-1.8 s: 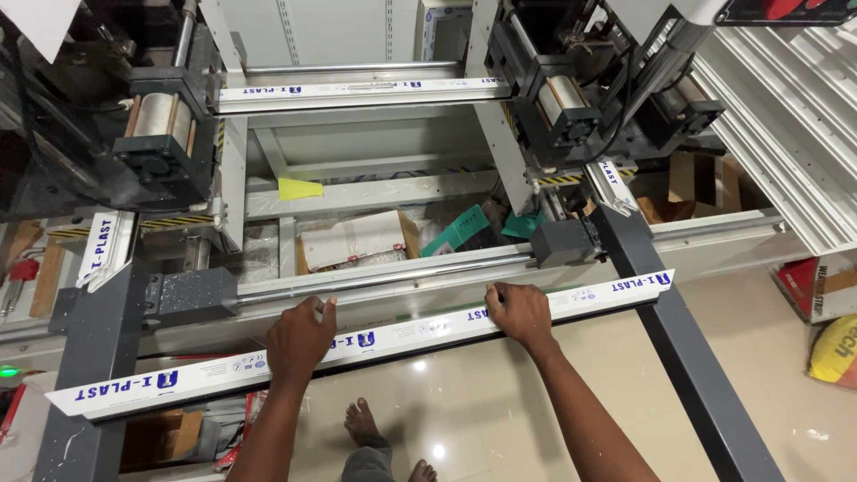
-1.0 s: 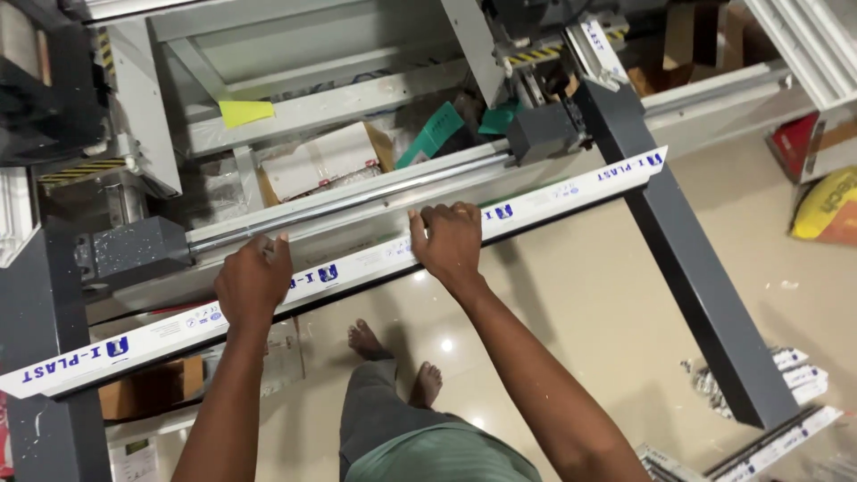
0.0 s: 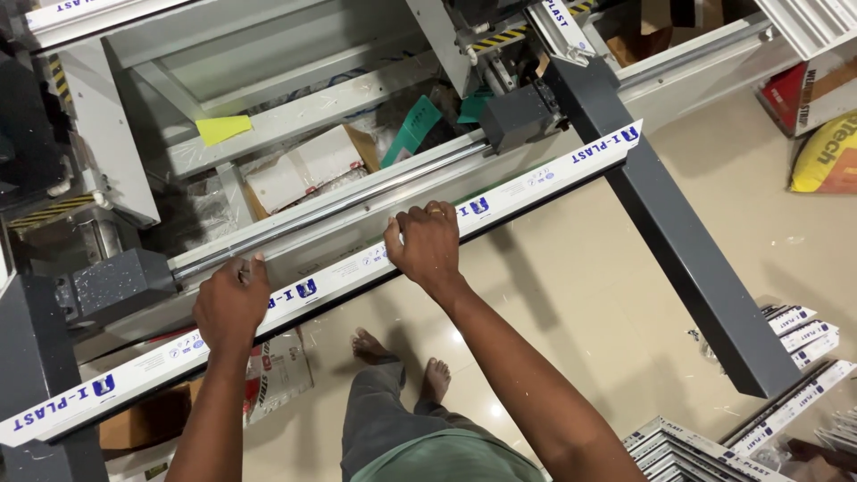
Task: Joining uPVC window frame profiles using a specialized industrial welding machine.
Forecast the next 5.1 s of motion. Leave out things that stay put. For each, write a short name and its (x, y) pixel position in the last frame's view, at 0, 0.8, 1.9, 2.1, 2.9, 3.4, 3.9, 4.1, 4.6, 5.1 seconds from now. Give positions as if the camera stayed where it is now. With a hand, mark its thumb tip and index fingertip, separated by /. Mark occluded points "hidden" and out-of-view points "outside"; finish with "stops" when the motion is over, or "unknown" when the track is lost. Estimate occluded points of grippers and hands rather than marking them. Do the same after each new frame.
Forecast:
right hand: (394, 220)/(401, 227) (394, 221)/(401, 227) (393, 222)/(399, 227) (392, 224)/(398, 228) (398, 234)/(407, 216) (410, 293)/(402, 248) (501, 253)/(476, 210) (523, 239)/(499, 200) (562, 215)/(542, 178) (595, 194)/(580, 159)

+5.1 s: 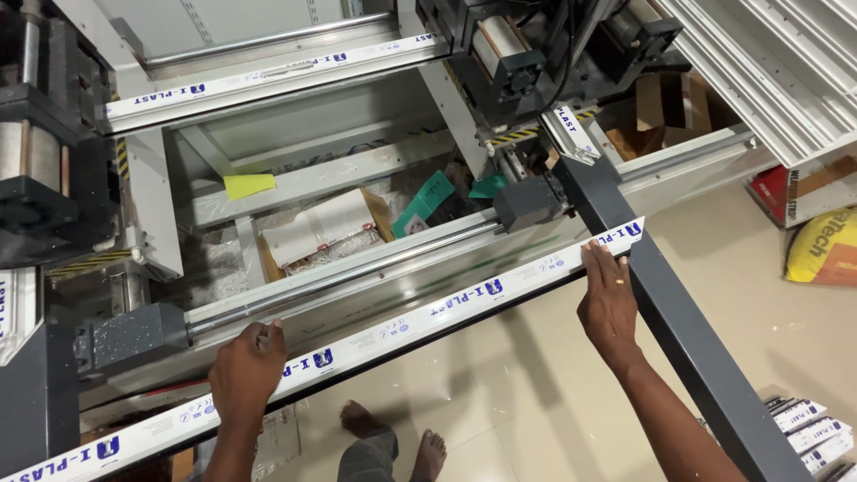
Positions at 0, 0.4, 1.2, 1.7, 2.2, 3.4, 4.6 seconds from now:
left hand: (278, 323)/(269, 335) (278, 323)/(267, 335) (274, 323)/(268, 337) (275, 322)/(271, 337) (279, 321)/(277, 335) (210, 343)/(223, 343) outside
right hand: (601, 282)/(587, 248) (619, 276)/(608, 240) (628, 270)/(667, 246) (560, 295)/(552, 259) (468, 343)/(450, 304) (315, 415)/(279, 379) (258, 419)/(214, 381)

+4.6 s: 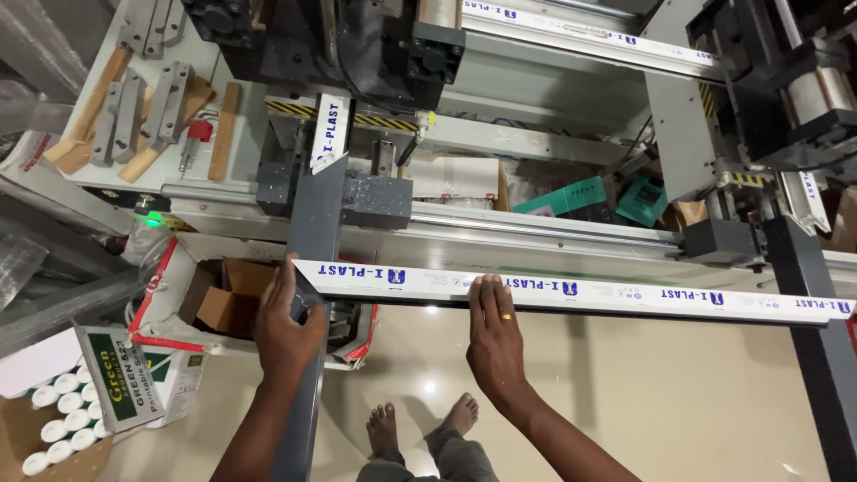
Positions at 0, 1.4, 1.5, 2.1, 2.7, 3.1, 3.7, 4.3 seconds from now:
left hand: (315, 305)/(289, 253) (297, 308)/(284, 260) (295, 307)/(283, 260) (290, 306)/(267, 254) (292, 298)/(299, 252) (294, 301)/(300, 257) (316, 292)/(324, 251) (509, 256)/(495, 242)
right hand: (495, 329)/(481, 281) (334, 310)/(313, 273) (325, 310)/(305, 274) (392, 322)/(389, 259) (465, 335)/(458, 281) (586, 346)/(591, 291) (669, 352)/(690, 306) (652, 354)/(659, 303)

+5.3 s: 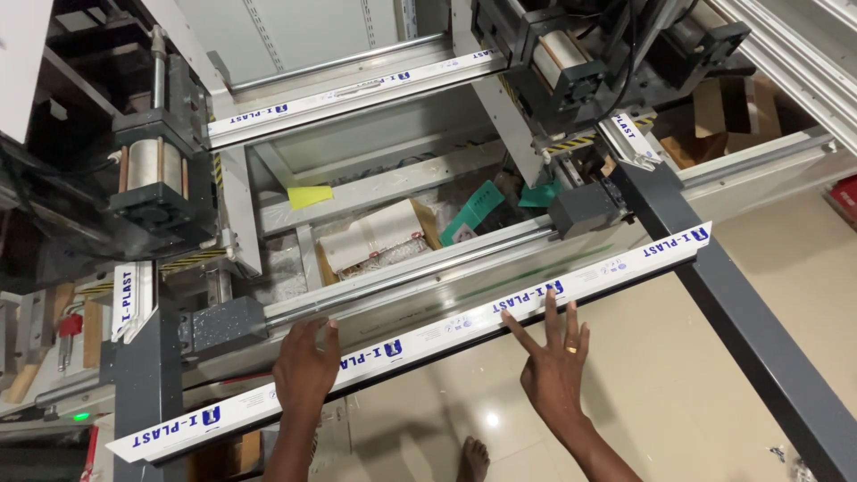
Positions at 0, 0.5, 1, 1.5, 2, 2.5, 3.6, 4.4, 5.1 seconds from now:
right hand: (543, 358)/(503, 315) (586, 343)/(549, 299) (622, 328)/(588, 282) (649, 316)/(622, 269) (683, 297)/(664, 252) (697, 289)/(686, 240) (697, 287)/(685, 233) (711, 307)/(738, 274) (666, 342)/(729, 288)

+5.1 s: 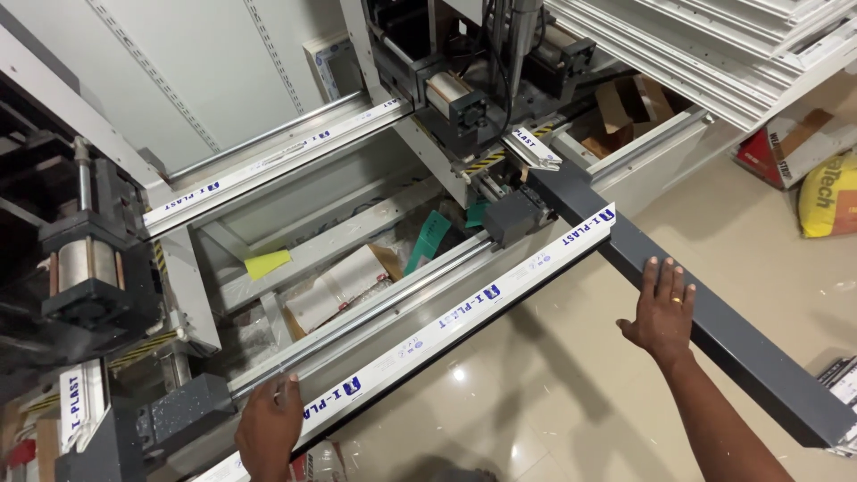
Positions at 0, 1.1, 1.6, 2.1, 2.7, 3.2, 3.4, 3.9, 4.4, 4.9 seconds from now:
left hand: (292, 376)/(281, 377) (298, 371)/(291, 381) (299, 371)/(294, 384) (299, 377)/(295, 390) (295, 377)/(290, 387) stops
right hand: (618, 323)/(655, 261) (593, 365)/(624, 322) (549, 458)/(548, 423) unknown

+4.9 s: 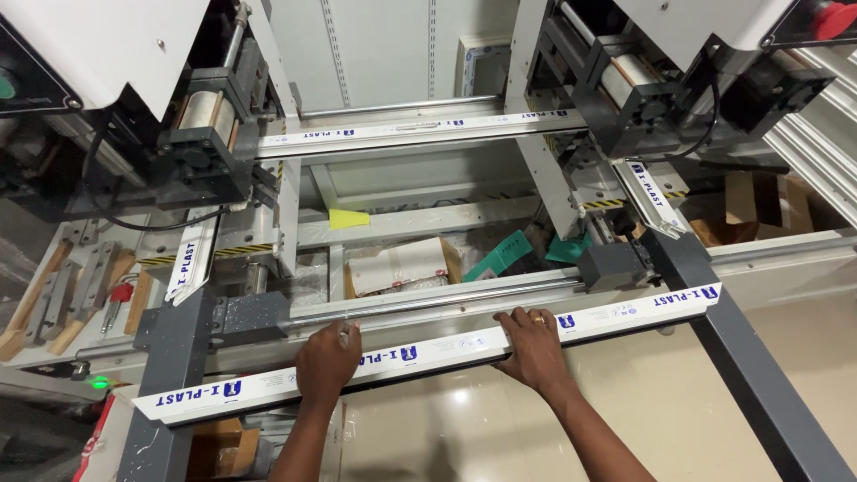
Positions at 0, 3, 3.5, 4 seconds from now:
long white I-PLAST uPVC profile: (443, 351) (515, 278) (429, 185) (403, 135)
U-shaped white uPVC window frame: (419, 130) (435, 238) (433, 257) (432, 261)
left hand: (356, 325)/(346, 331) (406, 232)/(394, 252) (406, 261)/(395, 277) (402, 270)/(384, 284)
right hand: (492, 365)/(495, 315) (575, 307)/(572, 277) (443, 208)/(444, 177) (442, 148)/(441, 126)

